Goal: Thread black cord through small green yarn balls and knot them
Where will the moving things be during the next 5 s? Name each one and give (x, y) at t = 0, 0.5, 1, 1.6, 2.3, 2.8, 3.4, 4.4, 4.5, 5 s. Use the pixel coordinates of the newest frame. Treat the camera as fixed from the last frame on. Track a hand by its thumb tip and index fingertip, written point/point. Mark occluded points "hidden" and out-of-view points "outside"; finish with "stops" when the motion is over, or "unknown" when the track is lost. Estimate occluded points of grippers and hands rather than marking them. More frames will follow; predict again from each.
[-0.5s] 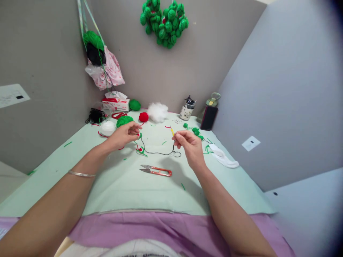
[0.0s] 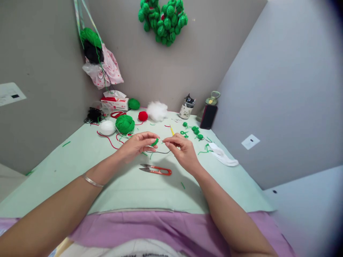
needle with black cord: (163, 152) (163, 152) (163, 152) (165, 152) (161, 154) (174, 137) (197, 135) (171, 147) stops
small green and red crocheted piece: (155, 143) (153, 142) (157, 143) (159, 145) (160, 152) (156, 148) (153, 149) (155, 151) stops
left hand: (157, 140)/(159, 138) (156, 139)/(157, 138) (159, 143)/(158, 139) (160, 144)/(159, 143) (161, 151)/(159, 150) (158, 147)/(155, 146) (156, 146)/(153, 146) (158, 148)/(156, 148) stops
right hand: (167, 143)/(162, 143) (167, 144)/(162, 146) (164, 145)/(161, 146) (162, 145)/(162, 147) (160, 149)/(160, 152) (201, 121)/(202, 126) (247, 129)/(246, 130) (172, 138)/(172, 141) (174, 136)/(174, 138) (177, 134)/(173, 133)

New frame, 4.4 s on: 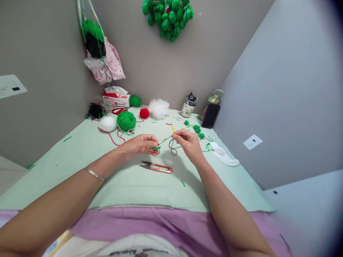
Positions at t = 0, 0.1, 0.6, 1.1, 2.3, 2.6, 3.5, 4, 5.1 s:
needle with black cord: (172, 145) (173, 144) (171, 145) (166, 152) (168, 152) (169, 152) (165, 151) (172, 150) (170, 152)
small green and red crocheted piece: (156, 148) (156, 148) (157, 147) (156, 140) (160, 143) (162, 145) (160, 140) stops
left hand: (160, 145)/(157, 145) (160, 144)/(158, 145) (160, 144)/(158, 144) (159, 140)/(156, 138) (156, 142)/(160, 143) (161, 146)/(164, 146) (162, 143)/(160, 141) (161, 141)/(159, 140) (160, 138)/(158, 144)
right hand: (173, 135)/(173, 138) (176, 134)/(176, 136) (179, 132)/(175, 131) (164, 145)/(162, 147) (172, 135)/(170, 140) (169, 138)/(169, 140) (172, 135)/(167, 139) (173, 141)/(170, 146) (172, 138)/(166, 137)

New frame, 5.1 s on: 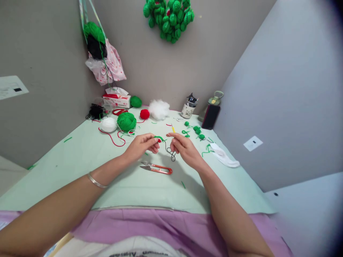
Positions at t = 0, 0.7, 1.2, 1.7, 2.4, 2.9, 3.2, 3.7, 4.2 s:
needle with black cord: (170, 153) (169, 151) (169, 152) (168, 152) (167, 151) (166, 151) (165, 153) (162, 155) (161, 153)
left hand: (161, 139)/(158, 145) (160, 138)/(157, 144) (162, 142)/(161, 148) (161, 143)/(161, 148) (161, 141)/(162, 141) (162, 142)/(163, 143) (162, 142)/(162, 143) (165, 145)/(159, 146) (164, 146)/(159, 145)
right hand: (172, 139)/(166, 138) (171, 145)/(168, 148) (168, 144)/(167, 147) (167, 145)/(166, 146) (167, 144)/(165, 143) (167, 145)/(166, 145) (166, 144)/(166, 141) (162, 146)/(161, 147) (168, 143)/(165, 146)

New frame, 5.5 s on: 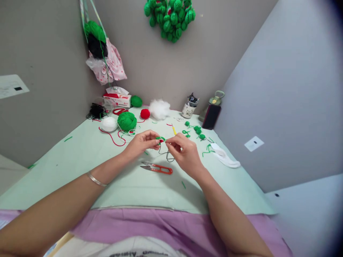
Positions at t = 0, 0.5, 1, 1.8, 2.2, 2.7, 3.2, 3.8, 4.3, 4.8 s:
needle with black cord: (167, 155) (165, 155) (166, 155) (183, 140) (206, 135) (168, 154) stops
small green and red crocheted piece: (160, 139) (160, 139) (162, 142) (165, 148) (159, 140) (164, 143) (163, 143) (164, 141) (162, 139) (162, 139)
left hand: (161, 141)/(160, 139) (161, 142)/(157, 140) (160, 145)/(160, 147) (165, 149)/(164, 148) (158, 140)/(157, 138) (163, 144)/(162, 144) (163, 143)/(162, 143) (163, 143)/(161, 143) (161, 139)/(158, 142) (161, 140)/(157, 142)
right hand: (169, 144)/(165, 147) (169, 146)/(166, 149) (165, 143)/(165, 146) (204, 123)/(204, 126) (258, 131)/(258, 135) (165, 146)/(161, 141) (168, 146)/(167, 135) (167, 142)/(165, 146) (171, 141)/(169, 142) (172, 141)/(169, 143)

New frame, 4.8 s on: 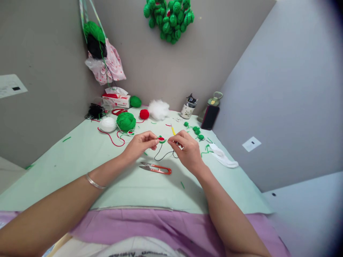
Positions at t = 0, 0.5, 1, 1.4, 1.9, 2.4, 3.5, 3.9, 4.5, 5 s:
needle with black cord: (166, 155) (167, 154) (165, 155) (158, 159) (178, 130) (216, 129) (164, 153) (166, 154) (168, 155) (165, 156)
small green and red crocheted piece: (161, 139) (162, 140) (162, 141) (156, 138) (150, 135) (144, 131) (160, 139) (161, 142) stops
left hand: (160, 141)/(157, 143) (161, 142)/(160, 143) (163, 144)/(159, 145) (161, 148)/(160, 150) (151, 138)/(147, 139) (145, 132)/(141, 132) (160, 141)/(156, 141) (161, 141)/(158, 143) (161, 144)/(158, 142) (162, 144)/(158, 142)
right hand: (171, 141)/(168, 143) (168, 141)/(169, 144) (166, 143)/(167, 145) (164, 147)/(161, 150) (222, 120)/(221, 124) (283, 137)/(285, 134) (166, 146)/(163, 149) (165, 145)/(164, 148) (165, 144)/(164, 146) (163, 144)/(163, 145)

